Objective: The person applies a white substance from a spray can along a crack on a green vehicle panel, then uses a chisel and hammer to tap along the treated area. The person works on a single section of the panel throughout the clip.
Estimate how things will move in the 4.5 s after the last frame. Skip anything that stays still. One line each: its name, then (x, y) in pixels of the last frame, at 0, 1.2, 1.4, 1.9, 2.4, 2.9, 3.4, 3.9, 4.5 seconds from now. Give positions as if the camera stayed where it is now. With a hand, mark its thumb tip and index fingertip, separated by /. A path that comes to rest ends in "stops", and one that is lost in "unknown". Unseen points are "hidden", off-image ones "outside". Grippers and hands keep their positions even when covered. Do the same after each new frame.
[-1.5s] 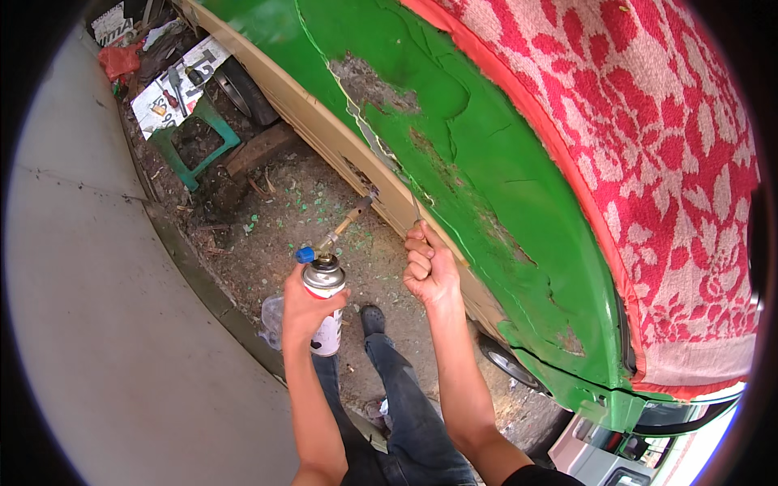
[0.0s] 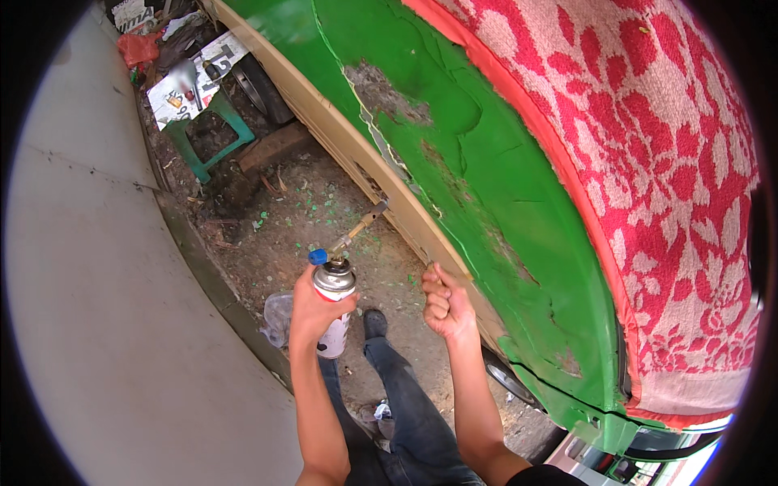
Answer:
white gas can with blowtorch head: (333, 305) (364, 303) (364, 302) (332, 308) (308, 309) (308, 319) (308, 326) (304, 322) (305, 318)
metal scraper with wooden handle: (433, 265) (438, 272) (439, 274) (437, 244) (436, 216) (431, 215) (427, 216) (432, 214) (419, 233)
left hand: (358, 299)/(340, 273) (386, 292)/(369, 265) (386, 292)/(369, 266) (355, 295)/(336, 274) (328, 298)/(307, 279) (329, 306)/(307, 286) (329, 314)/(308, 292) (325, 312)/(305, 290) (327, 307)/(307, 284)

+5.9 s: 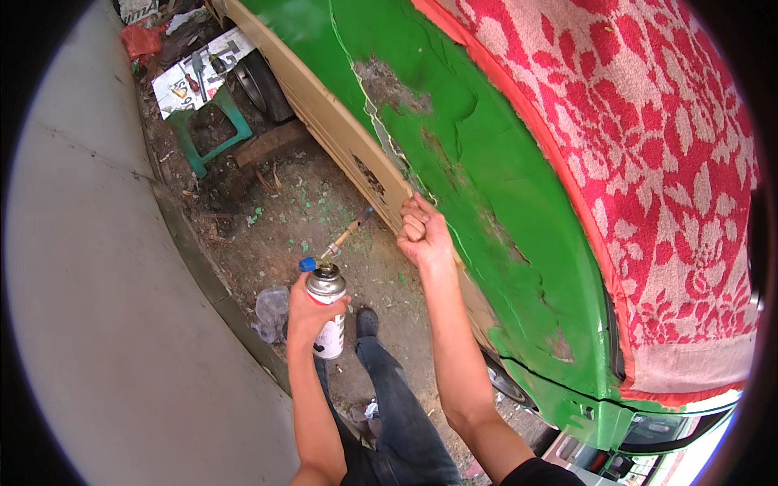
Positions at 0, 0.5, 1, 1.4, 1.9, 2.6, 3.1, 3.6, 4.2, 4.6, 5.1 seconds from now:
white gas can with blowtorch head: (327, 311) (323, 310) (324, 309) (323, 306) (368, 295) (370, 295) (370, 297) (318, 297) stops
metal scraper with wooden handle: (415, 196) (415, 198) (420, 199) (432, 242) (444, 278) (445, 269) (448, 257) (443, 232) (435, 224) (435, 228) (429, 231)
left hand: (349, 302)/(332, 279) (346, 298)/(327, 278) (345, 299)/(325, 279) (344, 296)/(324, 273) (390, 287)/(375, 261) (392, 286)/(377, 259) (391, 288)/(377, 263) (339, 286)/(321, 264) (334, 280)/(319, 260) (339, 286)/(324, 264) (339, 284)/(325, 262)
right hand: (418, 191)/(417, 200) (422, 200)/(421, 209) (422, 195)/(422, 206) (436, 241)/(434, 252) (448, 279)/(439, 291) (452, 275)/(439, 280) (458, 260)/(444, 270) (454, 232)/(441, 243) (443, 225)/(430, 233) (442, 231)/(428, 241) (436, 233)/(420, 242)

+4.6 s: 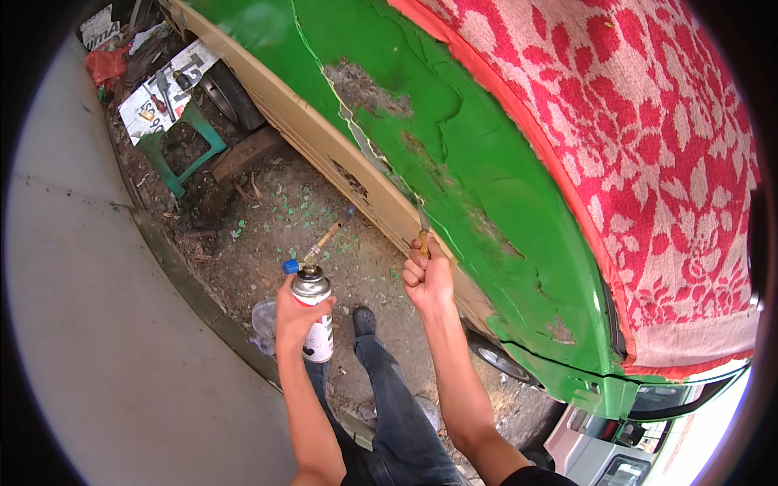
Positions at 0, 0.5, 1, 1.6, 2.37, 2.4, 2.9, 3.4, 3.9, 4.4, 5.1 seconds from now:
white gas can with blowtorch head: (314, 312) (312, 308) (303, 313) (313, 323) (325, 327) (325, 326) (309, 346) (352, 332) (380, 303) (379, 302) (363, 308)
metal scraper with wooden handle: (423, 230) (418, 233) (425, 223) (415, 243) (412, 237) (407, 239) (410, 254) (440, 293) (447, 284) (445, 287) (430, 269)
left hand: (334, 301)/(315, 280) (334, 299)/(316, 278) (324, 302)/(307, 281) (334, 312)/(316, 290) (345, 317)/(325, 296) (346, 316)/(326, 295) (329, 333)/(307, 311) (375, 313)/(348, 288) (400, 288)/(377, 268) (395, 289)/(378, 270) (381, 296)/(366, 274)
right hand: (431, 232)/(418, 244) (424, 234)/(410, 245) (432, 219)/(422, 232) (418, 235)/(411, 244) (413, 239)/(402, 253) (408, 240)/(397, 254) (413, 260)/(401, 282) (439, 296)/(433, 310) (449, 289)/(442, 306) (447, 291)/(442, 307) (436, 274)/(423, 291)

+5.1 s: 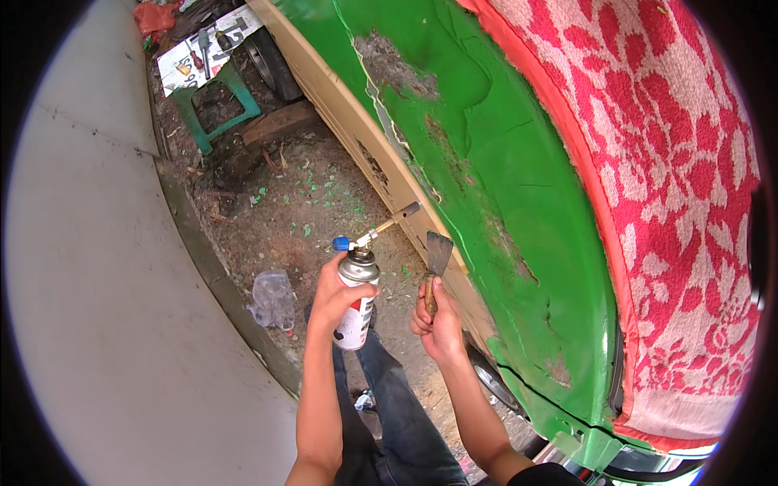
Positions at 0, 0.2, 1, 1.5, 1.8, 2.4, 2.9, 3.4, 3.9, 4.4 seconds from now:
white gas can with blowtorch head: (355, 299) (358, 290) (350, 269) (351, 270) (347, 264) (350, 273) (348, 276) (355, 284) (364, 294) (368, 293)
metal scraper with wooden handle: (435, 272) (433, 280) (436, 288) (435, 291) (435, 292) (434, 288) (428, 274) (437, 278) stops
left hand: (376, 290)/(366, 263) (377, 283)/(372, 258) (369, 258)/(363, 237) (370, 258)/(365, 236) (367, 250)/(361, 229) (370, 261)/(364, 240) (366, 266)/(360, 245) (374, 273)/(369, 252) (383, 282)/(377, 263) (387, 281)/(381, 261)
right hand: (440, 279)/(423, 294) (437, 287)/(419, 302) (439, 295)/(423, 309) (439, 298)/(422, 311) (439, 299)/(422, 312) (439, 294)/(421, 307) (429, 280)/(417, 295) (439, 285)/(424, 298) stops

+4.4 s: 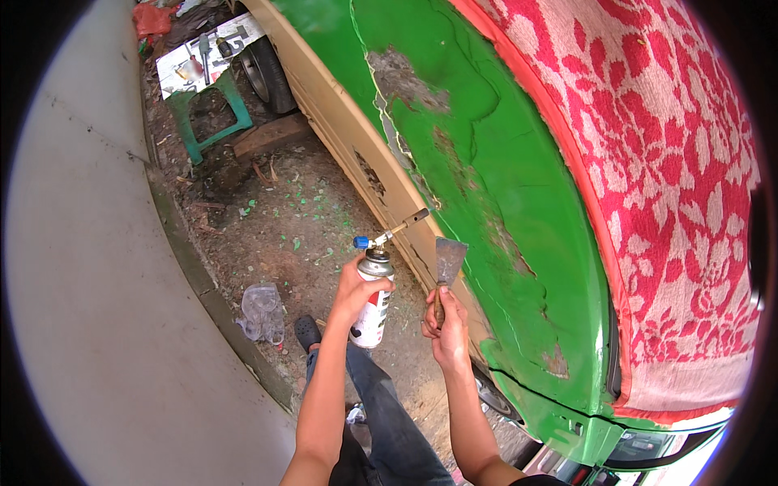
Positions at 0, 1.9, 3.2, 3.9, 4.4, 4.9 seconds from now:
white gas can with blowtorch head: (372, 298) (362, 275) (353, 257) (352, 253) (352, 255) (346, 260)
metal scraper with wooden handle: (445, 281) hidden (430, 272) stops
left hand: (390, 284)/(383, 266) (381, 262)/(374, 244) (372, 241)/(367, 225) (368, 237)/(363, 222) (371, 239)/(366, 223) (364, 245)/(358, 229)

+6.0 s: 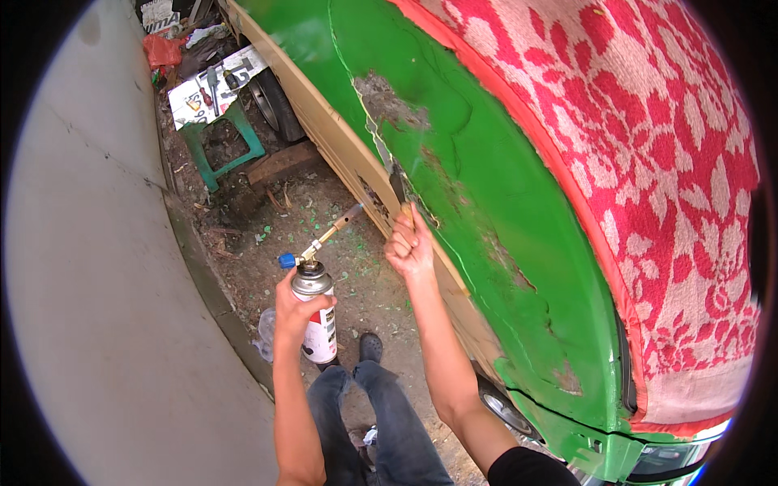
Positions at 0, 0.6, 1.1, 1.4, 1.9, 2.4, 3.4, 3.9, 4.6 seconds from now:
white gas can with blowtorch head: (315, 311) (306, 317) (316, 311) (328, 304) (342, 292) (345, 286) (347, 285) stops
metal scraper with wooden handle: (402, 202) (405, 212) (401, 200) (431, 293) (433, 300) (430, 318) hidden hidden (435, 316)
left hand: (328, 300)/(318, 280) (321, 304)/(310, 283) (330, 300)/(319, 280) (342, 291)/(334, 269) (358, 277)/(351, 259) (363, 272)/(354, 252) (365, 271)/(356, 251) stops
right hand: (416, 212)/(412, 230) (416, 214)/(411, 233) (415, 209)/(408, 227) (440, 292)/(432, 311) (441, 307)/(428, 318) (437, 313)/(429, 327) unknown

